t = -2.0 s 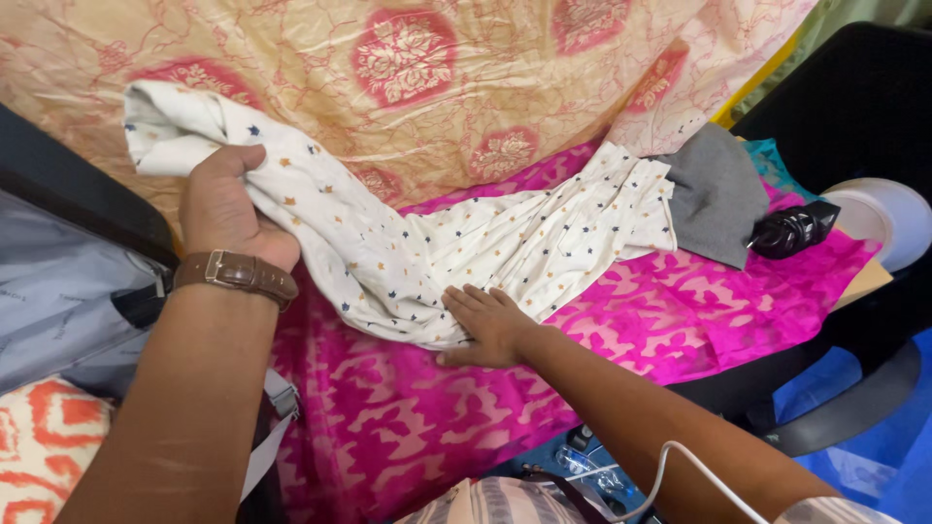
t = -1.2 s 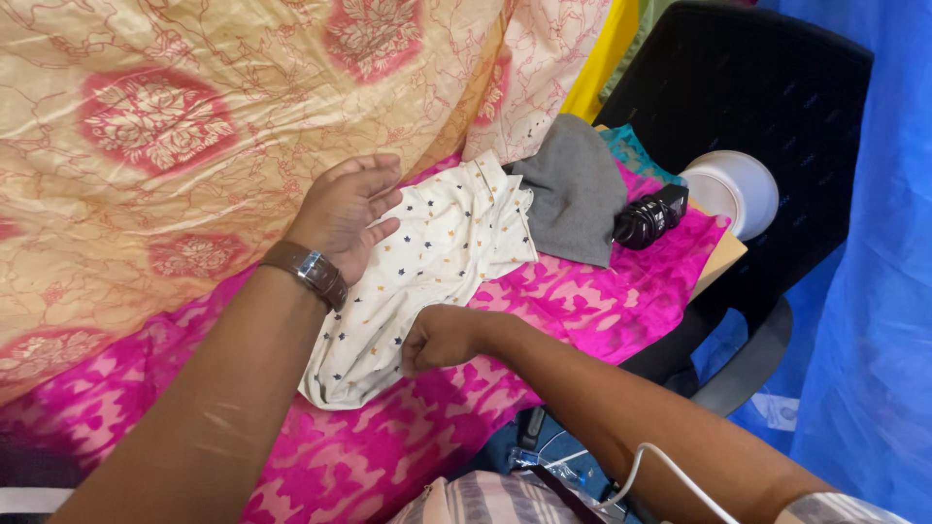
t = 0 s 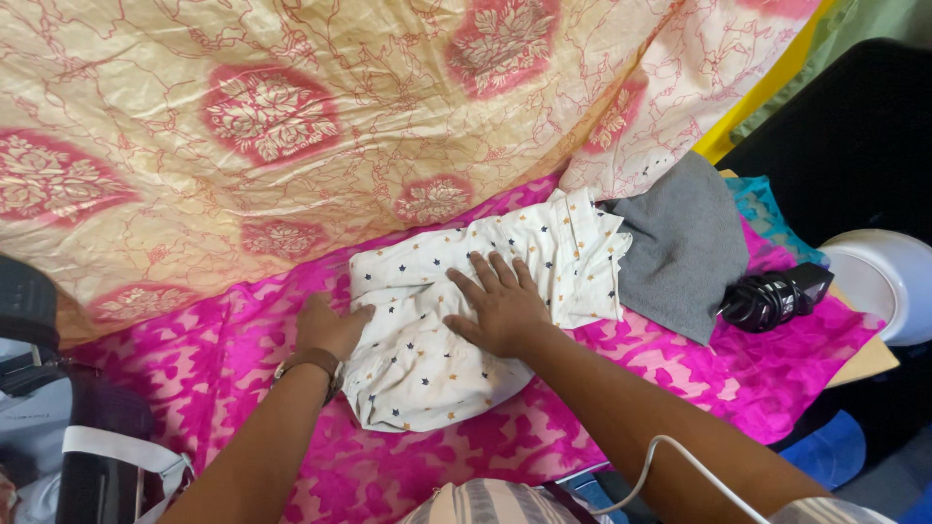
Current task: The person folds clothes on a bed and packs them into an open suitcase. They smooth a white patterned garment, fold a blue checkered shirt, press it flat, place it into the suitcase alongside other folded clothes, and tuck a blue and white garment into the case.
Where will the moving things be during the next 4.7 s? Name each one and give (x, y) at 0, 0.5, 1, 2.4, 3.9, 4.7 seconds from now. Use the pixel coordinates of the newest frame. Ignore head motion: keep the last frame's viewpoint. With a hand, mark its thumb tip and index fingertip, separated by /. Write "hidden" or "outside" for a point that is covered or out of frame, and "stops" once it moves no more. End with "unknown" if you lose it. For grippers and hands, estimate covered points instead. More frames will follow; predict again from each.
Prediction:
white star-patterned garment: (473, 313) (467, 309) (457, 310) (471, 309) (488, 328) (492, 334)
left hand: (371, 309)/(341, 306) (390, 303)/(376, 293) (377, 293)/(372, 279) (446, 229)/(438, 209) (478, 293)/(465, 257) (493, 313)/(467, 265)
right hand: (448, 322)/(452, 269) (447, 320)/(454, 268) (461, 287)/(472, 244) (439, 399)/(419, 362) (481, 299)/(486, 252) (483, 303)/(489, 257)

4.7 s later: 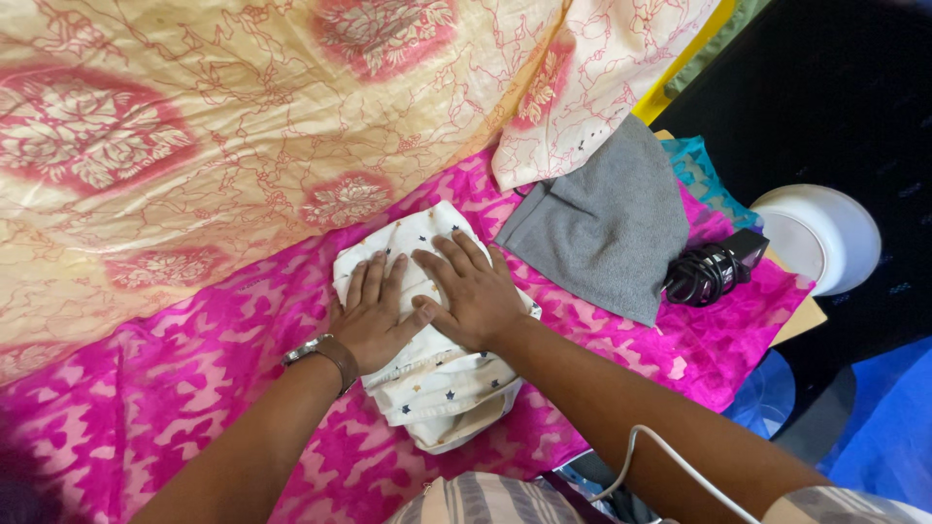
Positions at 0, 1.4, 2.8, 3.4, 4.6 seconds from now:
white star-patterned garment: (434, 335) (305, 318) outside outside outside
left hand: (433, 312)/(399, 259) (228, 338)/(250, 265) outside outside outside
right hand: (419, 305)/(420, 251) (342, 235)/(348, 186) outside outside/(0, 430) outside

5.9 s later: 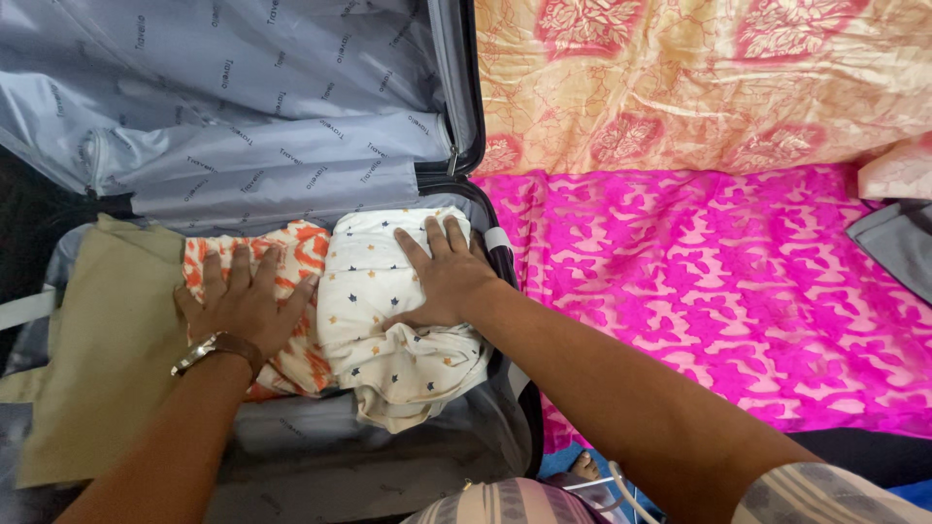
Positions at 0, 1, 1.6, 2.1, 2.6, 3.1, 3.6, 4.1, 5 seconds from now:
blue checkered shirt: hidden hidden outside outside outside outside outside outside (457, 267)
left hand: (311, 286)/(273, 251) (315, 306)/(266, 287) (393, 422)/(316, 383) (378, 423)/(345, 415) (311, 448)/(299, 425) outside outside outside (424, 358)/(339, 221)
right hand: (386, 334)/(401, 227) (384, 319)/(400, 273) (406, 416)/(392, 378) (441, 429)/(432, 398) (315, 417)/(317, 405) outside/(112, 515) outside outside (607, 138)/(562, 120)

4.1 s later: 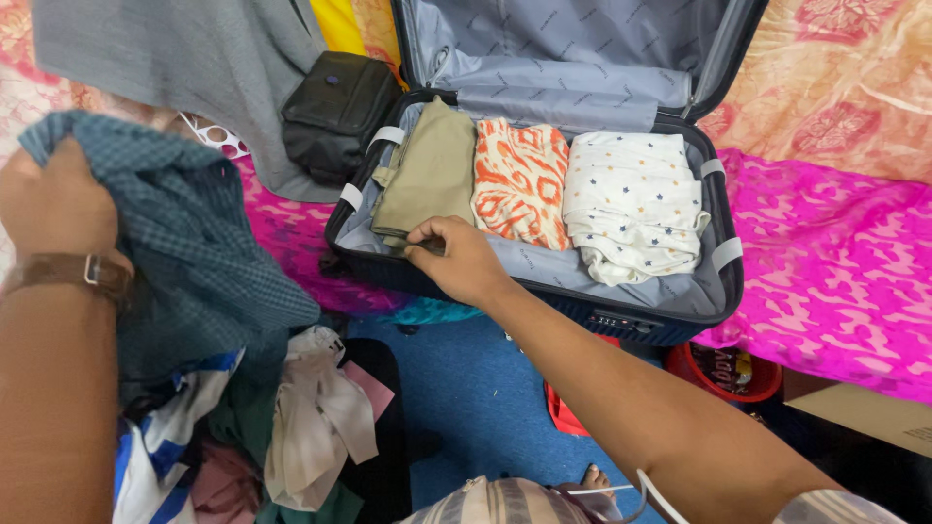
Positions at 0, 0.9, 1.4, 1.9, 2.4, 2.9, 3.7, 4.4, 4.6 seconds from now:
blue checkered shirt: (182, 255) (656, 209) (924, 195) (770, 282) (737, 273) (768, 278) (751, 256) (762, 254) (743, 237)
left hand: (61, 141)/(77, 147) (719, 174)/(715, 61) (856, 216)/(793, 196) (831, 165)/(823, 144) (793, 121)/(751, 132) (846, 197)/(817, 187) (792, 180)/(800, 170) outside (882, 113)/(868, 130)
right hand: (405, 256)/(412, 242) (889, 67)/(860, 44) outside outside (904, 262)/(909, 263) (894, 232)/(858, 244) (924, 159)/(917, 145) outside outside

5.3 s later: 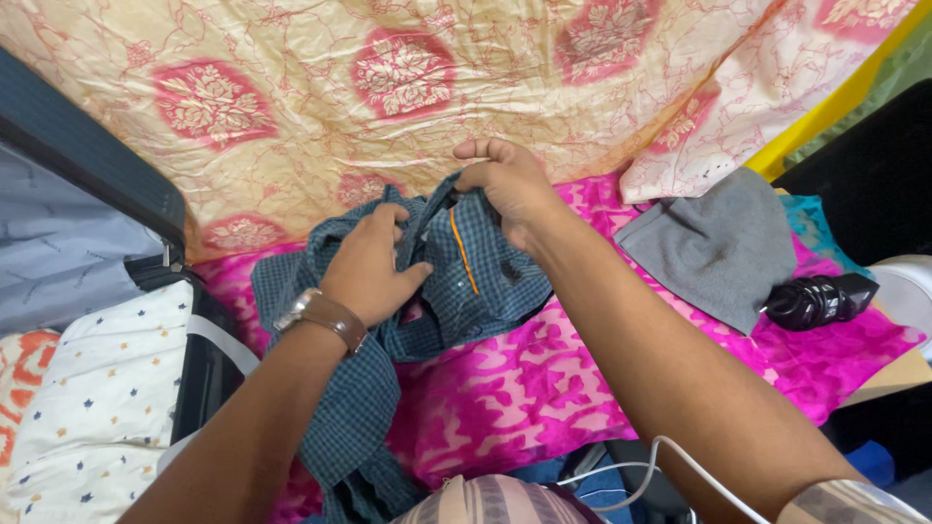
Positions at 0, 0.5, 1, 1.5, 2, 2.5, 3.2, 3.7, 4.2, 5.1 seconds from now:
blue checkered shirt: (408, 306) (427, 270) (405, 267) (424, 286) (428, 291) (435, 299) (350, 211) (406, 163) (380, 210) (414, 175)
left hand: (423, 270)/(400, 221) (353, 159)/(348, 161) (334, 90)/(323, 94) (372, 191)/(390, 198) (400, 229)/(388, 211) (437, 249)/(408, 184) (221, 22)/outside (197, 37)/outside (144, 12)/(143, 1) (148, 57)/(77, 26)
right hand: (459, 184)/(457, 154) (513, 134)/(518, 123) (460, 218)/(473, 201) (525, 158)/(520, 153) (465, 230)/(460, 202) (433, 202)/(423, 207) (493, 249)/(487, 246) outside/(642, 5) (536, 223)/(531, 200) (626, 45)/outside

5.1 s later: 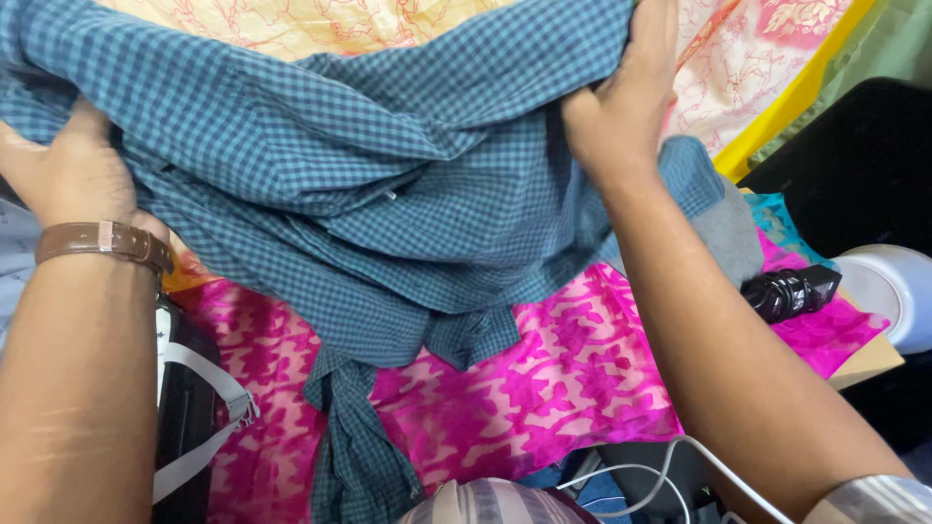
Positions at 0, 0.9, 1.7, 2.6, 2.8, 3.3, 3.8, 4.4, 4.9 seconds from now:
blue checkered shirt: (379, 196) (437, 254) (448, 261) (399, 271) (368, 278) (304, 288) (160, 282) (246, 278) (340, 295)
left hand: (108, 96)/(35, 69) (338, 238)/(352, 149) (356, 178)/(364, 170) (276, 168)/(298, 165) (261, 208)/(259, 178) (112, 152)/(114, 106) outside outside/(10, 52) (221, 94)/(253, 91)
right hand: (574, 64)/(614, 11) (452, 118)/(435, 111) (497, 98)/(500, 88) (465, 100)/(468, 110) (392, 94)/(390, 104) (320, 271)/(342, 156) (360, 310)/(354, 310) (480, 219)/(447, 226) (470, 265)/(497, 214)

